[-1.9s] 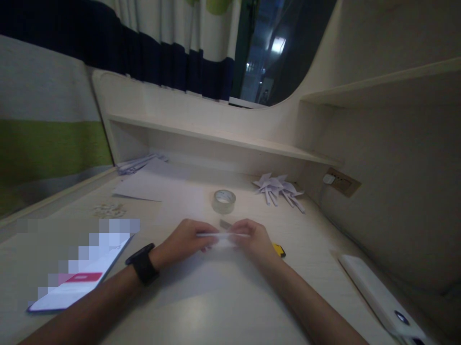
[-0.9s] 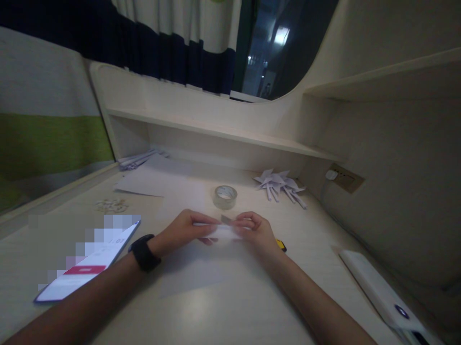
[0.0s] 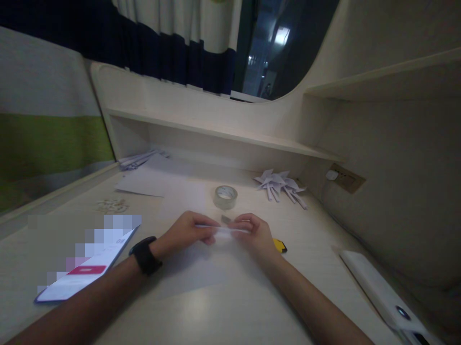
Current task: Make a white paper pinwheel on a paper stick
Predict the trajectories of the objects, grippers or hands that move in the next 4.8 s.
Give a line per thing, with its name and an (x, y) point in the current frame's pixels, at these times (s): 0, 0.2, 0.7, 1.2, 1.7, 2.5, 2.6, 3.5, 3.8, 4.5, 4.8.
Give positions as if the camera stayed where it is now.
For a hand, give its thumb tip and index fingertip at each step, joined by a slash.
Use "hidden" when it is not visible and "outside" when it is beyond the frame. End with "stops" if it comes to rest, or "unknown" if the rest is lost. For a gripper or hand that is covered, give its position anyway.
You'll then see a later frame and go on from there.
left hand: (219, 230)/(221, 230) (219, 233)/(221, 231) (219, 233)/(221, 231) (221, 233)/(222, 230) (221, 231)/(221, 235) (223, 236)/(224, 241) (223, 236)/(224, 242) (222, 236)/(225, 238) stops
right hand: (232, 233)/(236, 222) (231, 231)/(236, 223) (230, 234)/(236, 224) (230, 234)/(235, 225) (230, 234)/(235, 228) (230, 234)/(231, 236) (230, 235)/(231, 237) (230, 236)/(229, 237) (230, 235)/(228, 238) (230, 235)/(230, 226) (228, 235)/(227, 235)

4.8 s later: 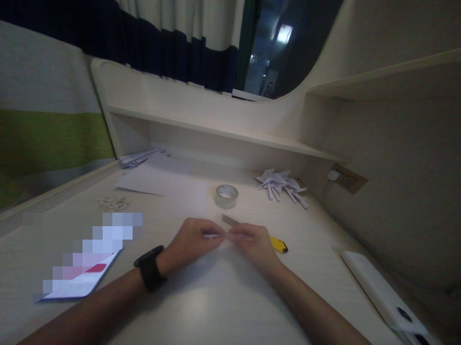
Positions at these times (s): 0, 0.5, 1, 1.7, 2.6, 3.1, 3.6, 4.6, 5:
rolled white paper stick: (225, 235) (224, 231) (224, 235) (224, 237) (228, 228) (229, 223) (228, 221) (230, 233) (226, 236)
left hand: (222, 236)/(225, 238) (227, 233)/(227, 235) (225, 238)/(227, 239) (224, 239)/(224, 239) (219, 230)/(222, 232) (216, 223)/(218, 227) (213, 217)/(213, 224) (231, 236)/(231, 243) (230, 236)/(228, 240)
right hand: (229, 235)/(228, 234) (230, 233)/(230, 232) (230, 236)/(233, 235) (228, 239)/(226, 235) (235, 229)/(231, 227) (243, 222)/(241, 220) (247, 218)/(245, 219) (233, 232)/(231, 233) (233, 231)/(231, 233)

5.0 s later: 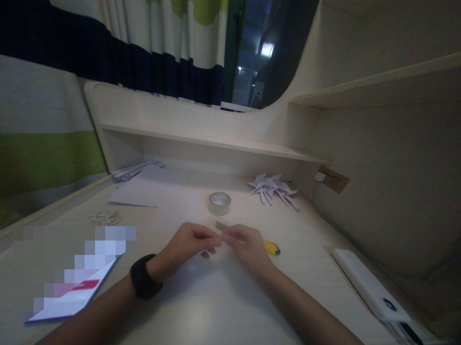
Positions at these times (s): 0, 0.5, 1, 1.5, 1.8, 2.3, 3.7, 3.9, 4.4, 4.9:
rolled white paper stick: (218, 242) (213, 249) (197, 271) (191, 275) (196, 279) (191, 254) (191, 237) (192, 237) (192, 236) (194, 232)
yellow utility knife: (249, 239) (249, 239) (249, 239) (249, 239) (249, 239) (248, 238) (239, 238) stops
left hand: (221, 241)/(220, 246) (222, 242)/(222, 249) (223, 246)/(223, 254) (222, 247)/(221, 253) (224, 248)/(223, 257) (213, 227)/(214, 228) (203, 218)/(205, 223) (203, 218)/(205, 223) (203, 218)/(205, 223) (203, 218)/(205, 215)
right hand: (224, 236)/(222, 239) (227, 236)/(226, 241) (228, 239)/(226, 244) (223, 240)/(223, 244) (226, 239)/(223, 246) (238, 237)/(238, 229) (233, 240)/(222, 224) stops

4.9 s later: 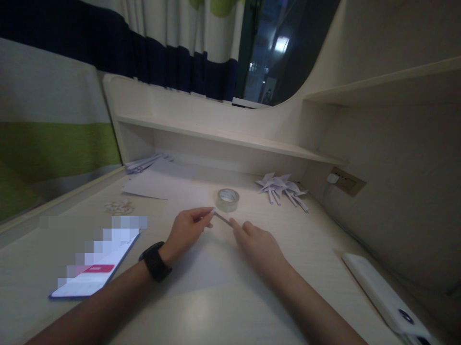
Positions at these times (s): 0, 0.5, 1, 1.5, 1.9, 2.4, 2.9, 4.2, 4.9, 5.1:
yellow utility knife: (249, 236) (248, 236) (248, 237) (248, 237) (248, 236) (248, 238) (248, 237) (247, 240) (243, 246) (250, 239)

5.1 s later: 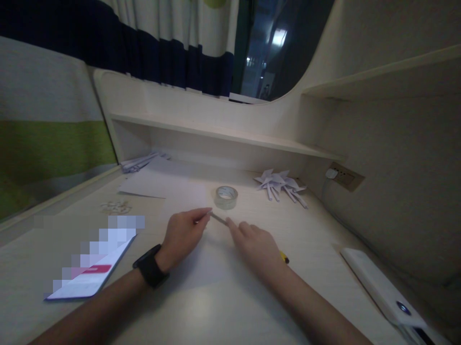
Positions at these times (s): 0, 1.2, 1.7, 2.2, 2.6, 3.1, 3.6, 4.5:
yellow utility knife: (249, 236) (247, 233) (249, 233) (241, 243) (249, 233) (248, 237) (245, 261) (243, 255)
right hand: (238, 237)/(227, 220) (237, 235)/(227, 218) (238, 236)/(228, 218) (231, 233)/(223, 228) (238, 233)/(228, 217) (237, 237)/(226, 220) (230, 229)/(219, 242) (230, 232)/(220, 225)

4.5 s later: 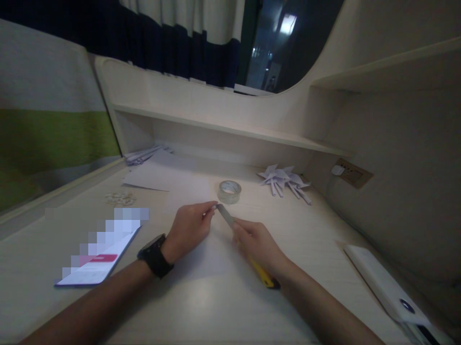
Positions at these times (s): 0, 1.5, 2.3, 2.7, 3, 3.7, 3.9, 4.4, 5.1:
rolled white paper stick: (210, 211) (210, 209) (210, 232) (208, 252) (206, 249) (202, 243) (204, 243) (208, 214) (230, 213)
yellow utility knife: (247, 249) (256, 256) (258, 243) (261, 238) (261, 237) (276, 226) (282, 229) (280, 228) (286, 230)
left hand: (213, 210)/(218, 203) (212, 208)/(218, 203) (229, 215)/(229, 213) (233, 230)/(231, 233) (234, 231)/(234, 232) (231, 221)/(232, 229) (231, 220)/(234, 228) (228, 220)/(228, 221) (237, 215)/(236, 217)
right hand: (234, 226)/(224, 219) (236, 226)/(225, 228) (238, 221)/(241, 214) (238, 231)/(242, 219) (239, 229)/(243, 217) (262, 207)/(258, 216) (271, 210)/(267, 213) (271, 214)/(270, 219) (273, 216)/(271, 218)

